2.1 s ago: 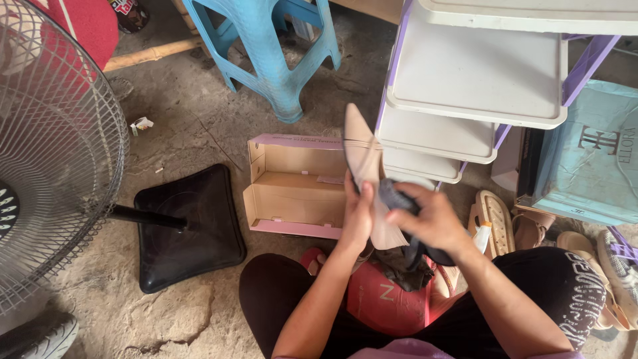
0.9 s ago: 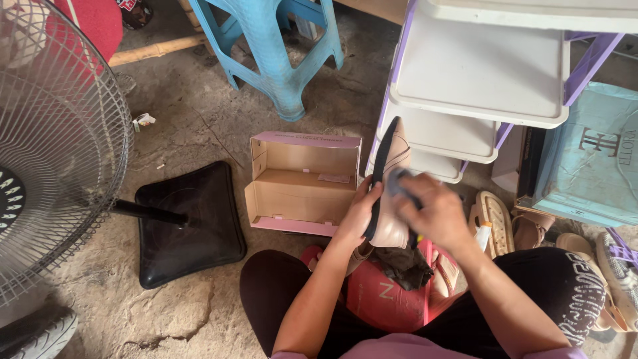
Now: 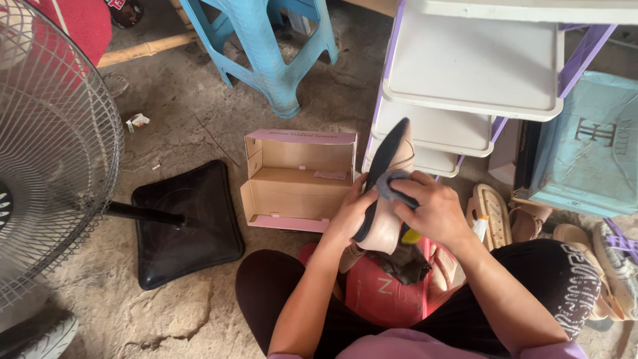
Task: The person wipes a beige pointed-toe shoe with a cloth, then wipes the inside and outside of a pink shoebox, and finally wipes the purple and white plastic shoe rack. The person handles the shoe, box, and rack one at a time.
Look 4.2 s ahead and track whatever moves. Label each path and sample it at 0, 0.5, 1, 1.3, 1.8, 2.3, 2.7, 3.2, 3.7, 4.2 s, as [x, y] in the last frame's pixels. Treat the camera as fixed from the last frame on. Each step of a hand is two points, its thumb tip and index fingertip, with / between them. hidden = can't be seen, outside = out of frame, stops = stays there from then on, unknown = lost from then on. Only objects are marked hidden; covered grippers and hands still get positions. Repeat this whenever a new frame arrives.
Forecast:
beige pointed-toe shoe: [387, 185] [387, 189] [385, 184] [376, 180] [381, 182] [379, 182] [379, 181] [364, 173] [377, 173] [366, 180]
gray cloth with yellow patch: [398, 191] [393, 191] [387, 198] [378, 205] [395, 194] [398, 188] [381, 200] [365, 225] [402, 187] [396, 238]
left hand: [375, 189]/[371, 174] [372, 188]/[379, 177] [371, 186]/[375, 173] [362, 184]/[364, 172] [367, 187]/[369, 172] [365, 187]/[368, 174] [365, 189]/[372, 173] [347, 175]/[352, 164] [355, 186]/[381, 183] [371, 191]/[372, 180]
right hand: [394, 203]/[392, 184] [390, 204]/[388, 187] [382, 209]/[384, 191] [378, 214]/[376, 196] [387, 195]/[388, 180] [392, 193]/[392, 176] [380, 209]/[378, 193] [366, 247]/[359, 229] [399, 197]/[398, 179] [393, 249]/[381, 240]

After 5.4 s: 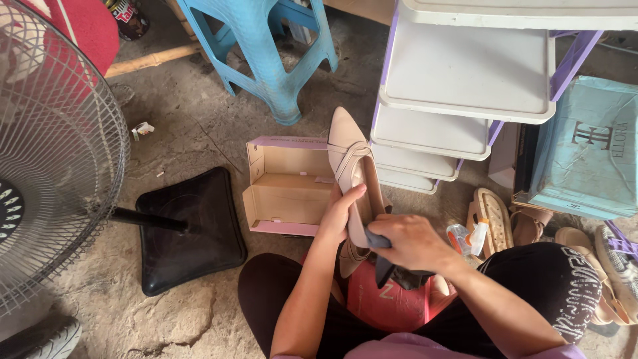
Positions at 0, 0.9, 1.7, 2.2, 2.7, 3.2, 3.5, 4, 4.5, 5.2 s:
beige pointed-toe shoe: [356, 177] [349, 203] [370, 212] [370, 212] [335, 206] [335, 205] [361, 219] [369, 198] [362, 175] [375, 176]
gray cloth with yellow patch: [385, 244] [375, 229] [422, 190] [410, 194] [363, 226] [359, 232] [367, 232] [394, 211] [396, 192] [401, 188]
left hand: [359, 189]/[354, 171] [369, 193]/[367, 190] [363, 209]/[357, 187] [359, 207]/[355, 191] [351, 192]/[353, 184] [338, 181]/[344, 180] [367, 188]/[376, 195] [355, 187]/[361, 180] [356, 181]/[345, 165] [356, 178]/[382, 173]
right hand: [370, 249]/[374, 240] [384, 247]/[371, 229] [420, 197]/[421, 178] [411, 209]/[407, 188] [348, 266]/[336, 252] [358, 267]/[343, 248] [379, 227]/[365, 205] [385, 201]/[388, 178] [386, 190]/[386, 168] [394, 189]/[400, 165]

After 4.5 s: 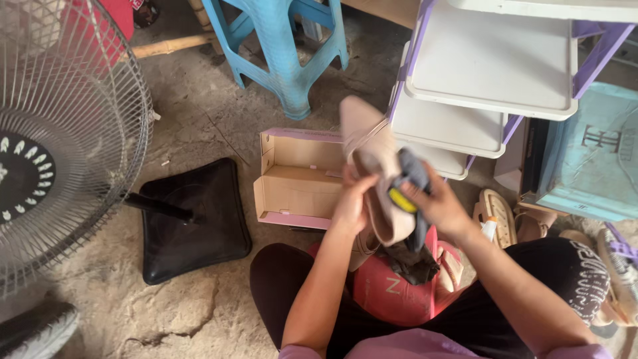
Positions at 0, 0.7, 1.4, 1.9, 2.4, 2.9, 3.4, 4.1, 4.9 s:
beige pointed-toe shoe: [377, 172] [389, 173] [393, 177] [378, 172] [384, 174] [378, 173] [375, 169] [399, 214] [360, 208]
gray cloth with yellow patch: [411, 189] [417, 185] [403, 192] [394, 202] [400, 192] [403, 193] [401, 210] [445, 172] [381, 220]
left hand: [371, 178]/[359, 162] [371, 174]/[396, 171] [376, 173]/[383, 170] [366, 170]/[370, 168] [369, 177]/[374, 168] [359, 175]/[380, 179] [369, 180]/[364, 163] [404, 225]/[406, 190] [373, 189]/[384, 184]
right hand: [402, 187]/[402, 165] [409, 186]/[416, 163] [400, 207]/[397, 182] [394, 212]/[388, 189] [400, 204]/[394, 181] [405, 207]/[398, 184] [406, 231]/[392, 213] [440, 188]/[438, 158] [382, 248]/[375, 226]

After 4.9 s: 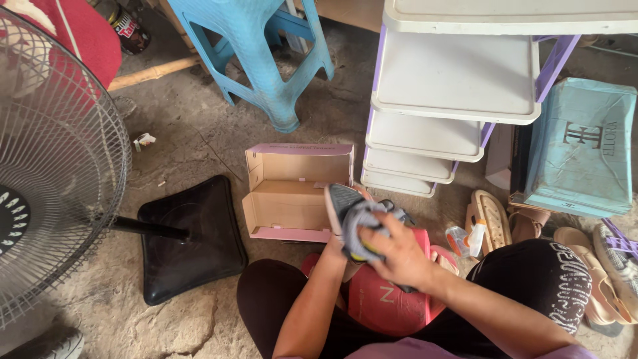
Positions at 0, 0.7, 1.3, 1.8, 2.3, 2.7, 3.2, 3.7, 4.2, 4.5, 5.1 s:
beige pointed-toe shoe: [347, 217] [332, 214] [339, 212] [364, 191] [325, 183] [345, 187] [348, 190] [361, 194] [354, 185] [365, 175] [349, 167]
gray cloth with yellow patch: [366, 228] [357, 242] [363, 220] [398, 197] [373, 219] [382, 201] [385, 204] [391, 200] [387, 200] [398, 200] [374, 210]
left hand: [358, 197]/[370, 192] [329, 183]/[346, 187] [327, 184]/[336, 182] [358, 195]/[375, 187] [324, 179]/[336, 174] [347, 180]/[353, 178] [350, 184]/[352, 179] [363, 189]/[363, 181] [356, 187]/[349, 176] [350, 186]/[367, 177] [358, 182]/[334, 163]
right hand: [369, 256]/[359, 235] [377, 254]/[354, 236] [352, 260]/[360, 211] [382, 204]/[390, 180] [372, 231]/[368, 211] [380, 217]/[378, 190] [385, 220]/[381, 196] [392, 217]/[387, 192] [372, 223]/[393, 180] [385, 208]/[390, 175] [378, 227]/[369, 207]

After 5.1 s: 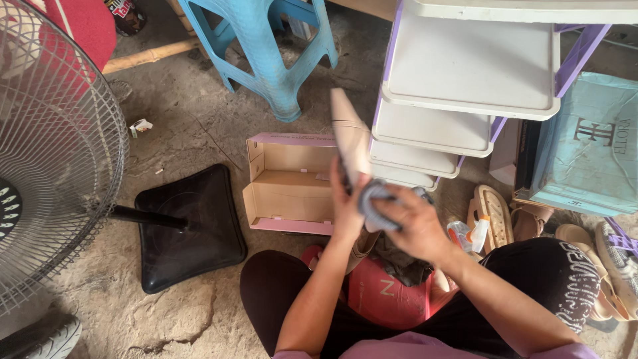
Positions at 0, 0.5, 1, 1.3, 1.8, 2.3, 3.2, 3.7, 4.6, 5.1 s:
beige pointed-toe shoe: [354, 160] [371, 172] [357, 166] [367, 175] [383, 182] [397, 202] [381, 209] [388, 231] [394, 243] [394, 243]
gray cloth with yellow patch: [379, 204] [391, 195] [410, 185] [397, 207] [401, 189] [439, 162] [412, 206] [412, 253] [421, 227] [473, 236]
pink cardboard shoebox: [299, 184] [299, 184] [299, 184] [299, 184] [299, 184] [299, 184] [299, 184] [296, 186] [306, 164] [363, 186]
small pink and white card: [323, 177] [323, 177] [323, 177] [323, 177] [323, 177] [323, 177] [323, 177] [323, 177] [356, 206] [379, 227]
left hand: [363, 175]/[338, 156] [367, 179]/[359, 163] [350, 178]/[342, 159] [378, 202]/[365, 168] [385, 201]/[379, 176] [399, 222]/[400, 189] [349, 181]/[353, 178] [344, 203]/[331, 176] [353, 212]/[357, 201] [396, 265]/[400, 259]
right hand: [382, 222]/[374, 201] [387, 213]/[381, 192] [400, 204]/[396, 179] [388, 233]/[378, 218] [398, 213]/[390, 195] [440, 179]/[439, 152] [402, 205]/[411, 185] [405, 236]/[420, 224] [408, 201]/[420, 192] [469, 227]/[468, 190]

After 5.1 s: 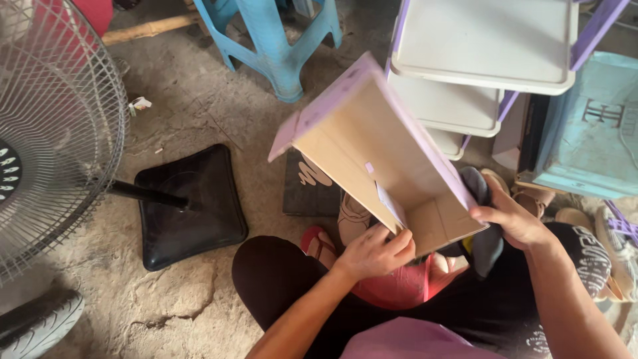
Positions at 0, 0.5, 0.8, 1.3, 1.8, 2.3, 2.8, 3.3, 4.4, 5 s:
gray cloth with yellow patch: [480, 221] [454, 215] [454, 193] [455, 187] [445, 156] [436, 156] [450, 151] [431, 158] [413, 172] [414, 171]
pink cardboard shoebox: [377, 160] [388, 148] [361, 172] [363, 157] [358, 154] [354, 164] [372, 143] [356, 168] [339, 182] [339, 182]
small pink and white card: [390, 204] [386, 194] [387, 188] [388, 180] [390, 173] [394, 181] [418, 200] hidden hidden hidden
left hand: [402, 247]/[406, 241] [398, 235]/[391, 225] [356, 192]/[359, 191] [361, 183]/[365, 183] [397, 191]/[393, 175] [393, 192]/[387, 181] [407, 183]/[406, 184] [392, 189]/[399, 174] [396, 180]/[397, 175] [392, 181]/[394, 178]
right hand: [477, 211]/[476, 176] [445, 215]/[463, 185] [442, 216]/[459, 187] [434, 207]/[457, 173] [443, 164]/[447, 138] [436, 168]/[436, 140] [448, 159]/[455, 133] [431, 169]/[434, 139] [413, 184]/[410, 157] [415, 182]/[413, 156]

